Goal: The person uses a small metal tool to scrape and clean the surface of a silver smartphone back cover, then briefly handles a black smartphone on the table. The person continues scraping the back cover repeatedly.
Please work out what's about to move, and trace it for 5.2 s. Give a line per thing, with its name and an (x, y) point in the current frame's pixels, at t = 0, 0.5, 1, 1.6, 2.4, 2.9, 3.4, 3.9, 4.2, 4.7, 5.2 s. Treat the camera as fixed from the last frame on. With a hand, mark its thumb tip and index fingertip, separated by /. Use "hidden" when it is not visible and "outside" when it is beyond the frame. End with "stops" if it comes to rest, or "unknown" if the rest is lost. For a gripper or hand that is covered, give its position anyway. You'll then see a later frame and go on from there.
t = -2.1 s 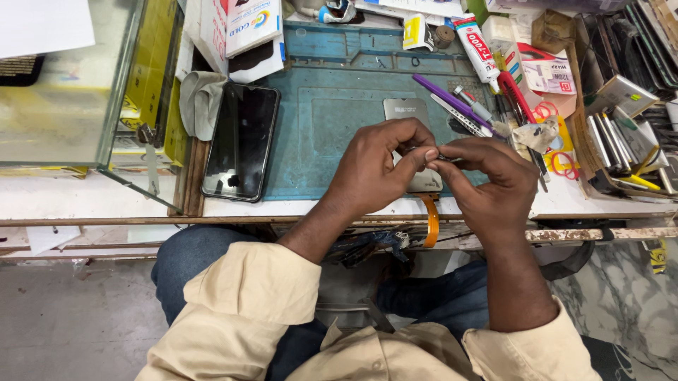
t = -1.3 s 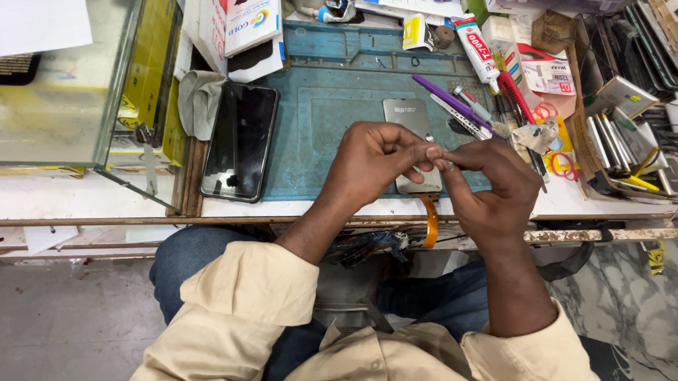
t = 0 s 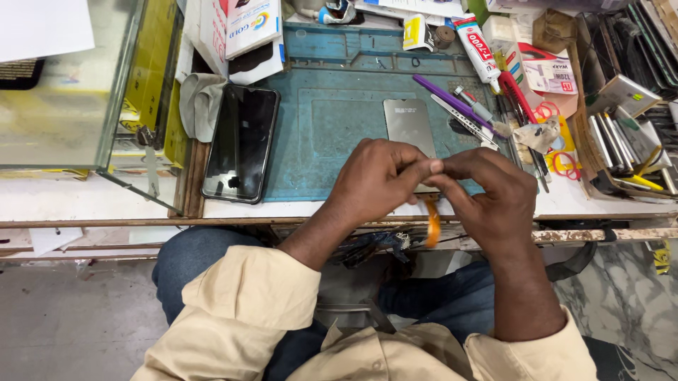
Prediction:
left hand: (437, 166)/(430, 177) (420, 161)/(410, 164) (415, 158)/(404, 157) (408, 149)/(400, 150) (409, 160)/(407, 155) (403, 170)/(410, 171) (403, 161)/(409, 160) (402, 160)/(408, 158) (402, 158)/(407, 155) (409, 164)/(410, 155) (429, 156)/(424, 150)
right hand: (430, 175)/(443, 166) (602, 114)/(602, 117) (483, 37)/outside (495, 160)/(498, 149) (455, 159)/(459, 152) (452, 162)/(458, 155) (456, 165)/(462, 161) (448, 167)/(456, 159) (462, 162)/(468, 156) (462, 154)/(463, 143) (443, 174)/(440, 158)

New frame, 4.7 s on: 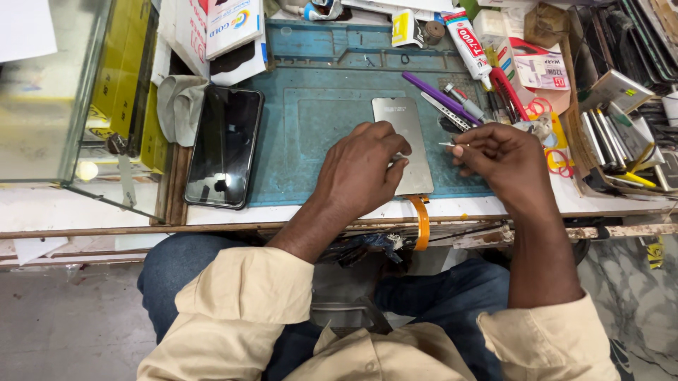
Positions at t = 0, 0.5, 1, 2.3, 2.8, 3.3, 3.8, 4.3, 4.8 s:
small thin metal blade: (450, 145) (428, 158) (434, 163) (426, 155) (416, 172) stops
left hand: (401, 163)/(403, 154) (422, 155)/(416, 148) (411, 135)/(404, 143) (398, 159)/(396, 155) stops
right hand: (456, 151)/(457, 140) (437, 173)/(433, 156) (444, 166)/(442, 149) (439, 161)/(431, 153) (427, 177)/(420, 171) stops

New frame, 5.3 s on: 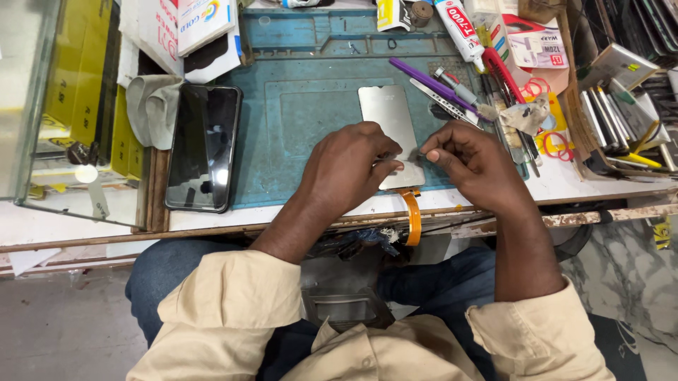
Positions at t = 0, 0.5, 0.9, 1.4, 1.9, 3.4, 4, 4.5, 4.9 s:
small thin metal blade: (416, 156) (417, 153) (419, 160) (419, 163) (418, 163) (416, 163) (416, 162) (424, 155) (430, 146)
left hand: (400, 168)/(394, 153) (394, 150)/(394, 147) (392, 153)/(395, 149) (393, 153)/(395, 149) (392, 155)/(393, 151) (392, 154)/(394, 149) (391, 155)/(393, 149) (396, 155)/(396, 151) (403, 168)/(402, 163)

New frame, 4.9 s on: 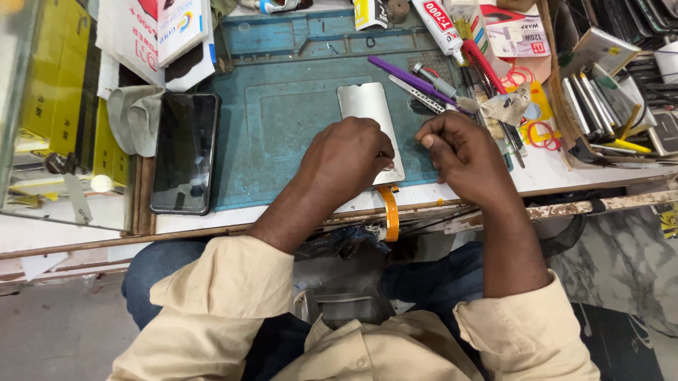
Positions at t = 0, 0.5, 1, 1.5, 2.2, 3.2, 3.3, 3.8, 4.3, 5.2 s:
small thin metal blade: (416, 142) (414, 126) (418, 124) (404, 147) (399, 162) stops
left hand: (387, 165)/(386, 160) (391, 164)/(387, 160) (378, 167)/(377, 162) (372, 159)/(370, 151) (361, 158)/(371, 148) (370, 159)/(370, 152) stops
right hand: (423, 142)/(421, 139) (424, 130)/(424, 125) (427, 127)/(426, 122) (416, 147)/(410, 143) (411, 159)/(406, 157) stops

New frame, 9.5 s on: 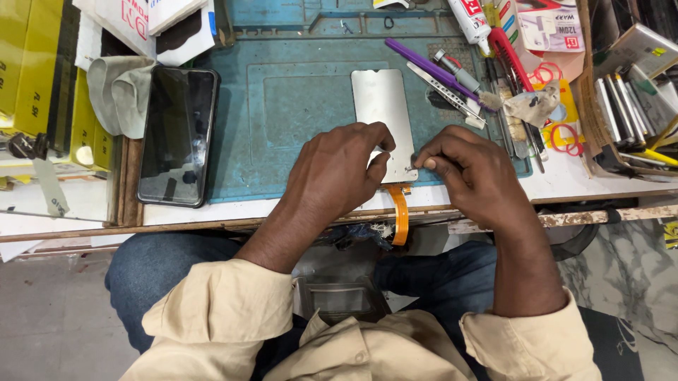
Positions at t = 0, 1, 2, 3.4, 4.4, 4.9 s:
small thin metal blade: (412, 168) (412, 165) (414, 161) (410, 156) (404, 157) (407, 145)
left hand: (382, 160)/(381, 151) (381, 158)/(382, 149) (413, 175)/(396, 155) (358, 187)/(362, 178) (353, 142)/(363, 113) (372, 148)/(365, 118)
right hand: (429, 161)/(424, 160) (430, 160)/(425, 160) (428, 157)/(424, 158) (423, 154)/(415, 149) (419, 151)/(416, 150) (421, 142)/(420, 140)

